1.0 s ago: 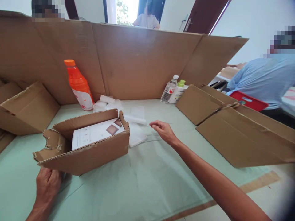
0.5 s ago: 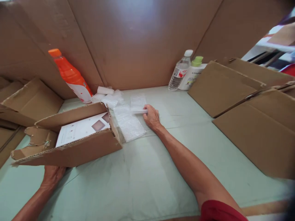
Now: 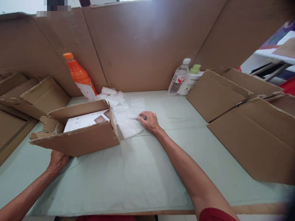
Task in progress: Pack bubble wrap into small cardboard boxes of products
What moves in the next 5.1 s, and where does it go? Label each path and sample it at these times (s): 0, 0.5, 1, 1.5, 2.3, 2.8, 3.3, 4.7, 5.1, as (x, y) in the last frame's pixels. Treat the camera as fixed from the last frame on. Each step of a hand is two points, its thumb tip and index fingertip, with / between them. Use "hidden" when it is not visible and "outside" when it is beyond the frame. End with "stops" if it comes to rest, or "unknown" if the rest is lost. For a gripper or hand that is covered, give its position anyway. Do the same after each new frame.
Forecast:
small cardboard box with white product: (78, 132) (87, 129) (75, 127) (77, 111) stops
long bubble wrap strip: (137, 109) (132, 111) (132, 111) (132, 111) (117, 119) (88, 130) (88, 130) (117, 127) (113, 133)
bubble wrap sheet: (129, 126) (132, 128) (126, 127) (126, 127) (111, 164) (115, 175) (118, 157) (124, 138) (122, 140)
left hand: (72, 145)/(70, 144) (67, 143)/(69, 139) (75, 146)/(73, 137) (77, 142)/(75, 131) (111, 178)/(114, 183) (104, 198)/(110, 198) (106, 177)/(113, 178) (120, 136)/(123, 128) (117, 150)/(125, 136)
right hand: (139, 116)/(138, 115) (142, 127)/(141, 125) (106, 141)/(111, 125) (134, 134)/(131, 121) (133, 128)/(131, 125) (132, 158)/(134, 152) (135, 143)/(138, 142) (131, 149)/(126, 143) (132, 144)/(128, 141)

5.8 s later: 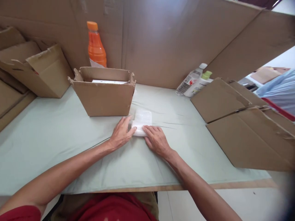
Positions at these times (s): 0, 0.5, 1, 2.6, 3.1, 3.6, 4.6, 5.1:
small cardboard box with white product: (105, 93) (105, 93) (105, 93) (105, 93) (105, 115) (99, 115) (97, 117) (96, 116)
long bubble wrap strip: (142, 123) (136, 145) (130, 141) (119, 104) (114, 101) (119, 104) (118, 106) (238, 111)
left hand: (135, 129)/(133, 117) (136, 144)/(135, 134) (133, 143)/(125, 127) (41, 109)/(39, 95) (63, 116)/(72, 103) (65, 127)/(60, 105) (76, 127)/(64, 106) (77, 128)/(66, 107)
right hand: (147, 136)/(142, 129) (138, 149)/(133, 145) (133, 148)/(132, 137) (88, 96)/(95, 100) (76, 75)/(88, 79) (75, 88)/(80, 85) (80, 100)/(87, 105) (78, 92)/(79, 94)

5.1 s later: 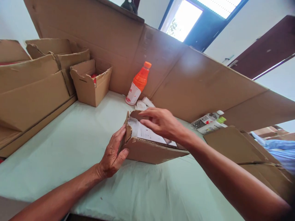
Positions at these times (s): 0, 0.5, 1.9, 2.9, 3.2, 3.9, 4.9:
small cardboard box with white product: (150, 144) (155, 145) (204, 160) (229, 153) (229, 151) (235, 153) (235, 153)
left hand: (127, 150)/(126, 129) (118, 140)/(118, 126) (177, 184)/(172, 160) (212, 164)/(206, 146) (210, 159)/(206, 143) (208, 166)/(208, 155) (169, 215)/(173, 207)
right hand: (141, 119)/(137, 119) (170, 164)/(172, 148) (187, 186)/(189, 173) (214, 171)/(222, 166) (214, 172)/(220, 165) (214, 172)/(218, 165) (218, 184)/(214, 181)

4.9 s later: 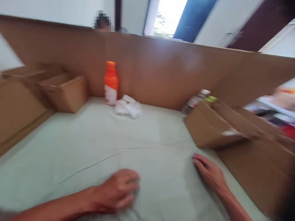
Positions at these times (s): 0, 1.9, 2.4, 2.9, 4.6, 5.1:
small cardboard box with red snack packs: (67, 93) (67, 93) (73, 99) (109, 150) hidden (106, 138)
small bubble wrap roll: (129, 99) (129, 99) (129, 99) (129, 99) (138, 98) (152, 127)
left hand: (130, 200)/(137, 192) (77, 111)/(76, 99) (51, 99)/(56, 88) unknown

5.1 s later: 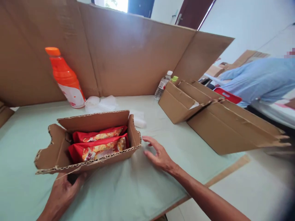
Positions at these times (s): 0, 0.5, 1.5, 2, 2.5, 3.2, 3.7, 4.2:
small cardboard box with red snack packs: (92, 146) (54, 144) (91, 143) (73, 141) (71, 138) (70, 134) (85, 114) (85, 114)
folded bubble wrap sheet: (108, 104) (108, 104) (114, 95) (134, 131) (129, 129) stops
long bubble wrap strip: (93, 103) (93, 103) (93, 103) (93, 103) (93, 103) (93, 103) (128, 114) (135, 155)
right hand: (146, 151)/(142, 140) (111, 162)/(105, 138) (116, 90)/(115, 92) (145, 128)/(143, 122) (140, 103)/(139, 98) (115, 148)/(112, 130) (132, 123)/(131, 112) (146, 158)/(146, 158)

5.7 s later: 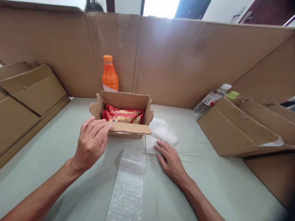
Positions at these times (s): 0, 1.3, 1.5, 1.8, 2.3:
long bubble wrap strip: (128, 184) (115, 217) (117, 213) (113, 208) outside
left hand: (106, 131)/(115, 121) outside/(117, 209) (107, 204)/(113, 183) (103, 206)/(108, 185) (103, 212)/(110, 197)
right hand: (158, 154)/(154, 147) (137, 215)/(132, 211) outside/(142, 218) outside/(120, 211) outside/(124, 216)

